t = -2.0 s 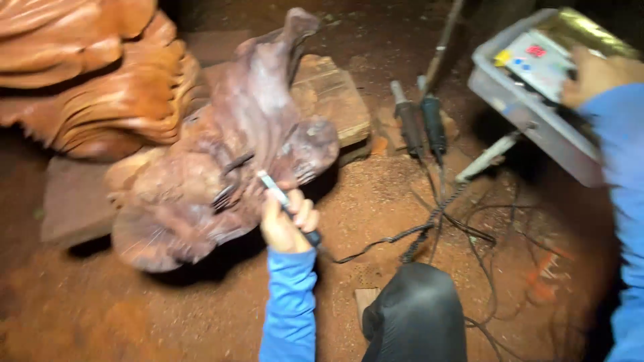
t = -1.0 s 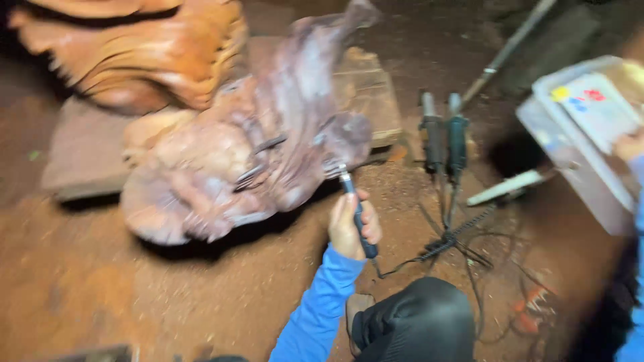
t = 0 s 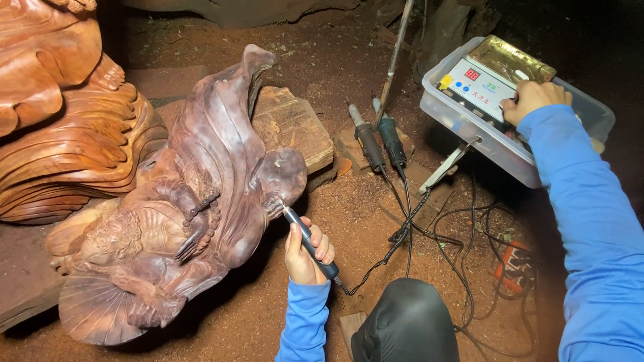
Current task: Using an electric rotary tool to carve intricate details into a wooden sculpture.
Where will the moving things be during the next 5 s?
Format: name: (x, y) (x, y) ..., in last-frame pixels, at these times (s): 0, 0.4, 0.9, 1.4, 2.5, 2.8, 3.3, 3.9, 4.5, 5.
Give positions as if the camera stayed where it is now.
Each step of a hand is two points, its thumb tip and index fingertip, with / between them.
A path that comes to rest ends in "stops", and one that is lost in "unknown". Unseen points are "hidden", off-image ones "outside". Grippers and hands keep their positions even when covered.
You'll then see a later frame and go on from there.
black pen-style rotary carving tool: (310, 243) (308, 240) (266, 233) (221, 236) (216, 233) (215, 233) (217, 233) (216, 234) (213, 234) (208, 234)
left hand: (292, 227)/(305, 222) (288, 228)/(299, 221) (252, 227)/(247, 213) (228, 241)/(233, 225) (219, 236)/(222, 221) (217, 233)/(221, 219) (217, 234)/(219, 221) (220, 235)/(218, 222) (214, 234)/(216, 221) (209, 235)/(209, 222)
right hand: (507, 103)/(521, 102) (481, 79)/(492, 70) (278, 247)/(247, 226) (224, 243)/(197, 249) (230, 236)/(204, 242) (233, 234)/(207, 239) (233, 231)/(206, 240) (235, 232)/(202, 243) (233, 231)/(202, 242) (228, 230)/(196, 241)

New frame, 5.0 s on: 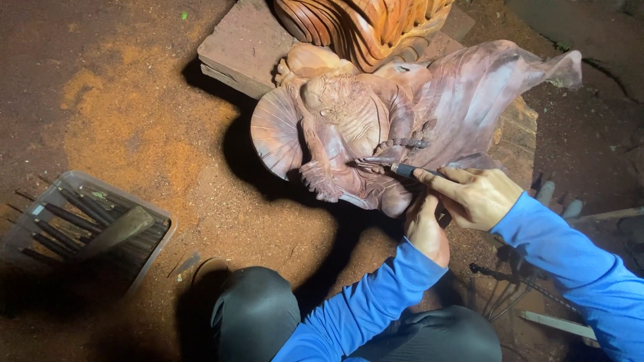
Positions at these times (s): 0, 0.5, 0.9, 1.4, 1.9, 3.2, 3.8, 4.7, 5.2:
black pen-style rotary carving tool: (429, 179) (428, 180) (430, 181) (447, 222) (441, 234) (420, 214) stops
left hand: (433, 182)/(439, 172) (432, 181)/(438, 170) (430, 184)/(437, 176) (436, 208)/(448, 190) (414, 183)/(429, 186) (385, 178)/(400, 182) (385, 175)/(400, 180) (391, 179)/(402, 180) (393, 175)/(404, 176)
right hand: (443, 194)/(418, 173) (445, 196)/(419, 176) (445, 198)/(420, 178) (455, 246)/(445, 200) (422, 234)/(428, 200) (407, 200)/(405, 184) stops

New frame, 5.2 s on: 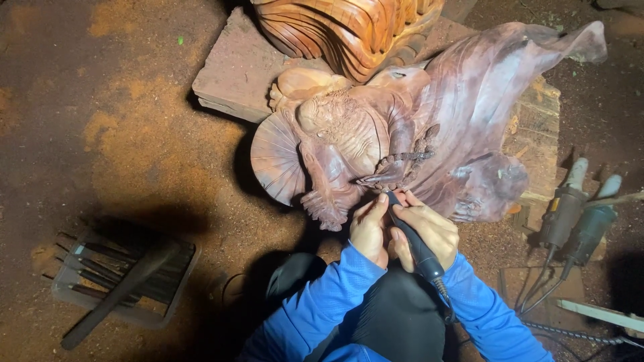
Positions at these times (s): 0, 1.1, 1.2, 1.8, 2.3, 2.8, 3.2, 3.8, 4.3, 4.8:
black pen-style rotary carving tool: (414, 234) (436, 220) (436, 218) (434, 218) (430, 220) (424, 224) (426, 221) (430, 213) stops
left hand: (384, 193)/(397, 191) (397, 193)/(397, 189) (396, 191)/(396, 189) (391, 190)/(394, 188) (390, 189)/(395, 187) (386, 193)/(394, 190) (389, 191)/(395, 189) (390, 188)/(393, 186) (384, 190)/(390, 186) (384, 189)/(389, 186)
right hand: (391, 228)/(391, 211) (417, 215)/(412, 201) (417, 212)/(411, 198) (410, 207)/(405, 195) (406, 210)/(402, 198) (399, 213)/(397, 200) (402, 212)/(398, 199) (406, 205)/(403, 194) stops

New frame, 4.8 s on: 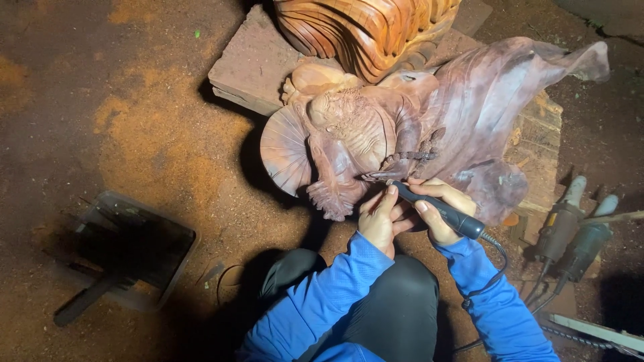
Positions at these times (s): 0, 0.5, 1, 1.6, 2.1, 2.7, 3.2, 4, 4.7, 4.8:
black pen-style rotary carving tool: (438, 209) (438, 210) (442, 203) (435, 212) (456, 230) (475, 191) (479, 193) (428, 253) (410, 241) (410, 241)
left hand: (395, 188)/(399, 186) (396, 188)/(401, 186) (402, 187)/(398, 187) (396, 187)/(402, 184) (418, 218)/(417, 211) (353, 317)/(347, 324) (264, 313)/(263, 315) (380, 245)/(392, 226) (386, 206)/(392, 209) (386, 204)/(389, 209)
right hand: (416, 200)/(412, 190) (417, 201)/(414, 191) (425, 195)/(419, 186) (413, 204)/(410, 191) (448, 229)/(440, 205) (463, 187)/(477, 166) (460, 185)/(478, 168) (401, 246)/(404, 217) (383, 228)/(378, 208) (382, 229)/(378, 208)

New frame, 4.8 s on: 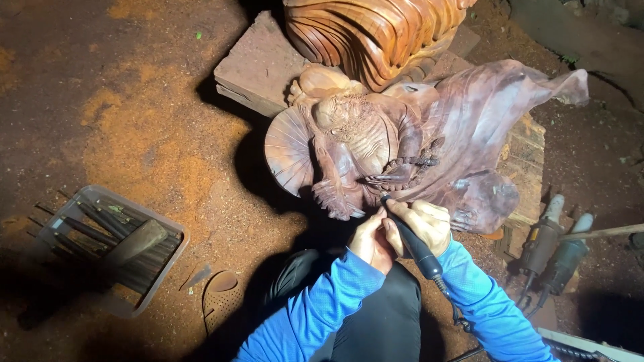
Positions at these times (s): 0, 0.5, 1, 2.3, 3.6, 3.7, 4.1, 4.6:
black pen-style rotary carving tool: (411, 236) (407, 234) (407, 233) (424, 233) (415, 232) stops
right hand: (386, 221)/(383, 202) (385, 215)/(384, 200) (388, 212)/(386, 199) (400, 215)/(396, 197) (394, 212)/(393, 195) (393, 211)/(392, 196) (394, 210)/(394, 195) (388, 218)/(387, 201)

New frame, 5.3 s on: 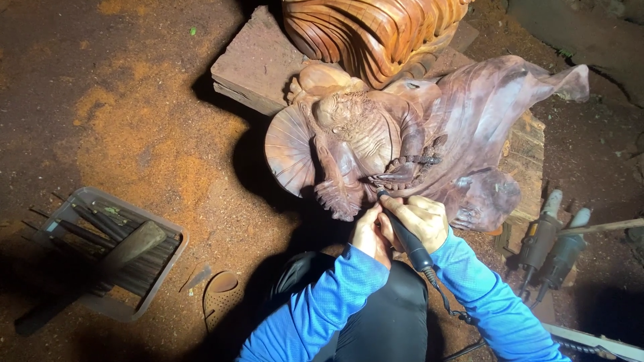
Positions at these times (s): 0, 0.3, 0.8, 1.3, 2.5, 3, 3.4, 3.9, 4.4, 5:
left hand: (376, 196)/(381, 209) (375, 199)/(382, 207) (377, 201)/(388, 200) (382, 204)/(385, 209) (386, 199)/(389, 204) (391, 213)/(389, 226) (407, 230)/(389, 230) stops
right hand: (384, 214)/(382, 203) (384, 214)/(381, 200) (385, 211)/(382, 199) (390, 212)/(389, 202) (393, 211)/(389, 199) (389, 220)/(386, 201) (387, 222)/(380, 196) (387, 232)/(382, 196) (396, 250)/(388, 195) (393, 233)/(387, 196)

